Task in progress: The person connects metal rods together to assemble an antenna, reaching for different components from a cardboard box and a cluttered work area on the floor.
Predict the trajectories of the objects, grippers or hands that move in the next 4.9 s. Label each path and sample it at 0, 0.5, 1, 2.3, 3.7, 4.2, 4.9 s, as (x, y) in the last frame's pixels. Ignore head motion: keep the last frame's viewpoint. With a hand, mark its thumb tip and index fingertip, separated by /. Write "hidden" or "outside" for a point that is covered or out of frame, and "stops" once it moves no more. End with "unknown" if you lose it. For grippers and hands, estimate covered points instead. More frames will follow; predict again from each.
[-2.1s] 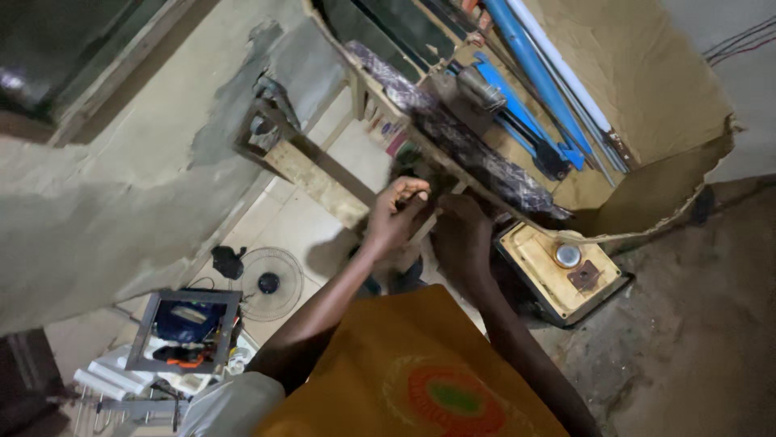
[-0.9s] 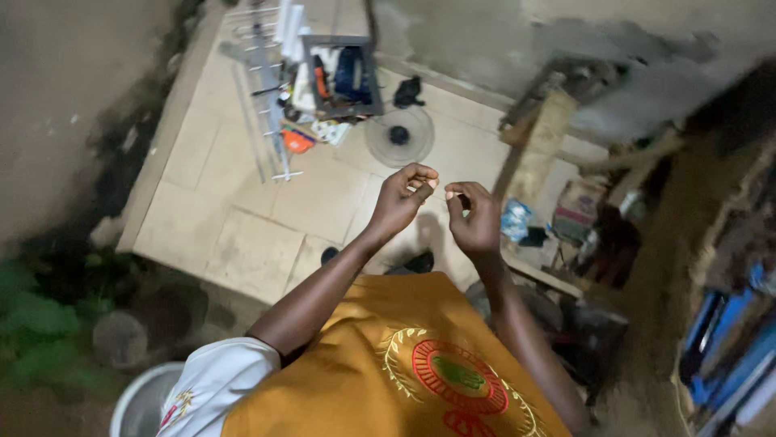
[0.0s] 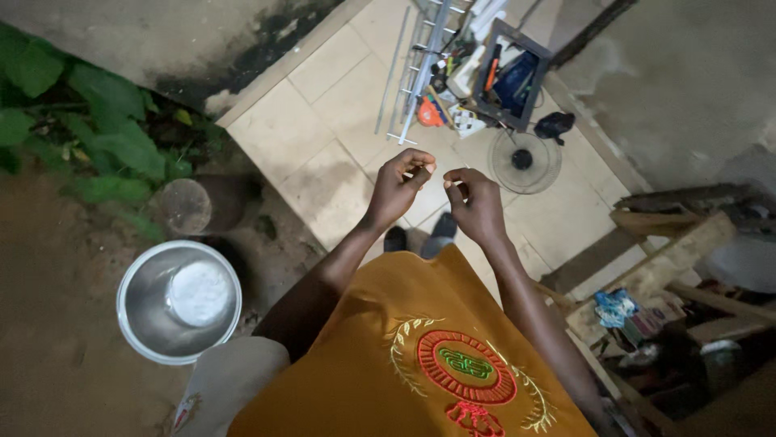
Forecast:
left hand: (432, 169)/(432, 164) (402, 93)/(402, 91) (375, 40)/(375, 37) outside (330, 11)/(334, 11) (341, 78)/(346, 76) (346, 86)/(351, 85)
right hand: (447, 184)/(447, 177) (423, 102)/(422, 97) (395, 52)/(394, 47) outside (339, 20)/(342, 21) (359, 117)/(361, 116) (372, 131)/(381, 128)

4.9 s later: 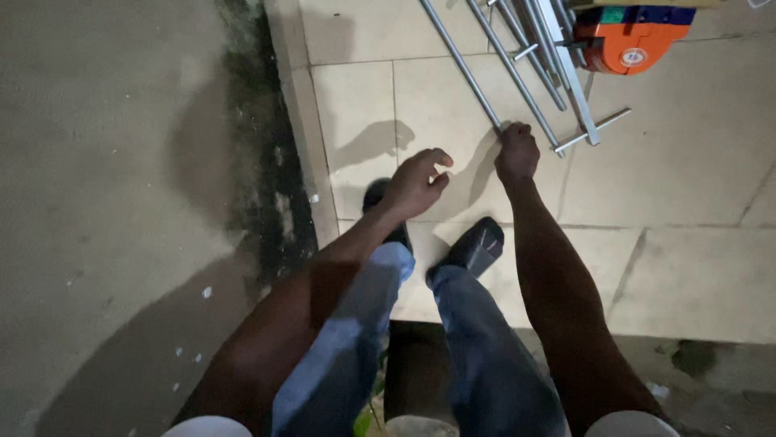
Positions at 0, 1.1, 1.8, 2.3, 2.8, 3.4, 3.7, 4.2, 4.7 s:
left hand: (447, 178)/(448, 165) outside unknown
right hand: (507, 145)/(517, 126) outside unknown

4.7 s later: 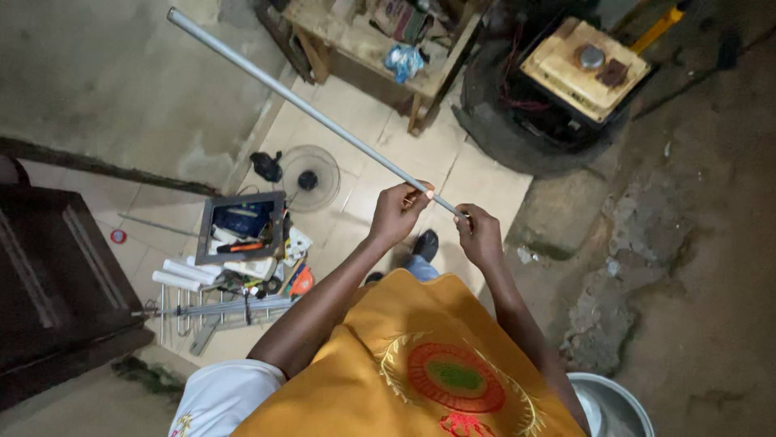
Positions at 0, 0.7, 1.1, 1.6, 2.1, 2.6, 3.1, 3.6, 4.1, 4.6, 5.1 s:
long grey metal rod: (315, 114) (392, 31) outside outside outside outside outside outside outside stops
left hand: (431, 195)/(430, 190) (489, 115)/(486, 115) (500, 44)/(498, 42) outside outside outside outside outside outside outside outside
right hand: (457, 216)/(458, 208) (506, 149)/(506, 146) (515, 93)/(514, 94) outside outside outside outside outside outside outside outside

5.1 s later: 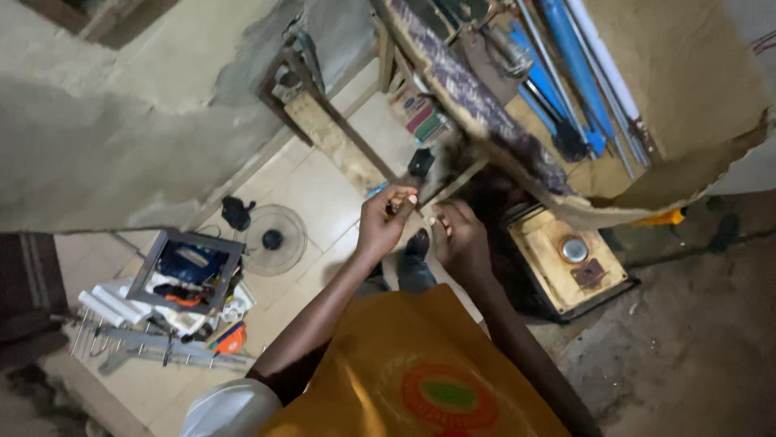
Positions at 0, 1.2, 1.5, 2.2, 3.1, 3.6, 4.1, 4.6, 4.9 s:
left hand: (413, 198)/(414, 192) (317, 381)/(316, 373) outside outside outside outside outside outside outside
right hand: (433, 221)/(435, 205) (337, 385)/(329, 375) outside outside outside outside outside outside outside

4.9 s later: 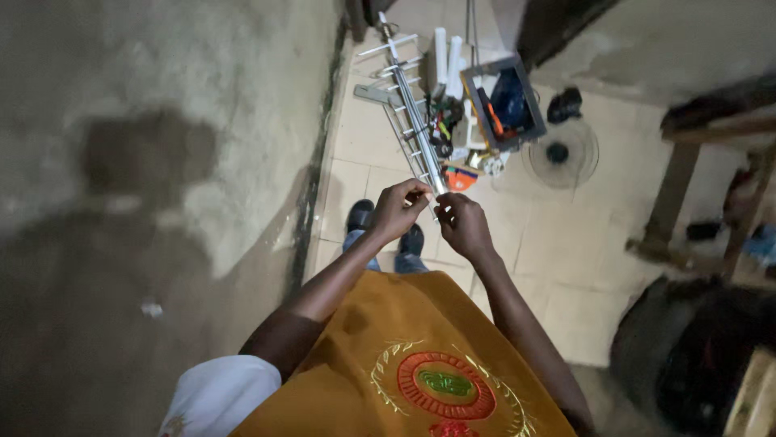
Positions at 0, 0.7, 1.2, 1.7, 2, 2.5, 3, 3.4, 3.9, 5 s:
thin silver metal rod: (403, 146) (403, 146) (403, 146) (410, 168) (403, 158) (404, 136) (401, 79) (409, 49) (441, 71) (609, 282)
left hand: (430, 197)/(429, 193) (406, 216)/(407, 208) (412, 214)/(412, 205) (407, 205)/(408, 197) (405, 204)/(405, 198) (407, 207)/(405, 201) (417, 201)/(416, 195) (433, 175)/(427, 178) (456, 204)/(461, 199) (565, 361)/(562, 355)
right hand: (440, 211)/(440, 201) (415, 223)/(418, 222) (422, 222)/(426, 218) (425, 211)/(430, 205) (422, 210)/(424, 202) (419, 189)/(421, 187) (435, 193)/(439, 192) (442, 199)/(447, 197) (455, 237)/(459, 235) (552, 407)/(557, 403)

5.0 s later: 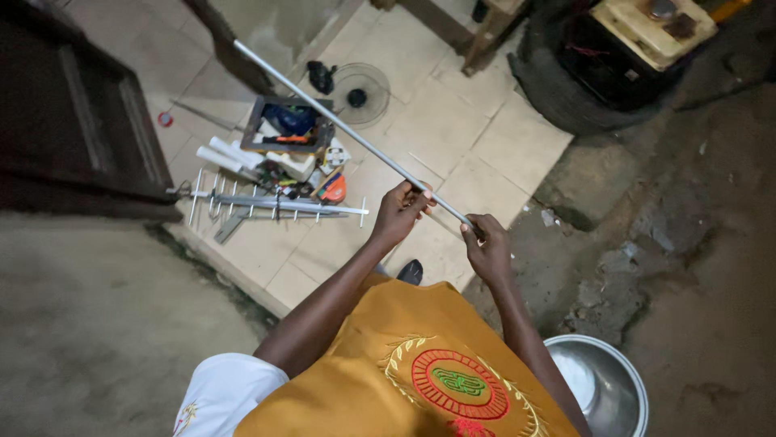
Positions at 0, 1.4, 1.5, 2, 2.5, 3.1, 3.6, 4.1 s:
thin silver metal rod: (354, 135) outside outside outside outside outside outside outside
left hand: (428, 194)/(429, 193) (512, 31)/(510, 35) (526, 15)/(523, 21) outside outside outside outside outside
right hand: (463, 224)/(466, 217) (549, 55)/(551, 52) (563, 39)/(564, 38) outside outside outside outside outside

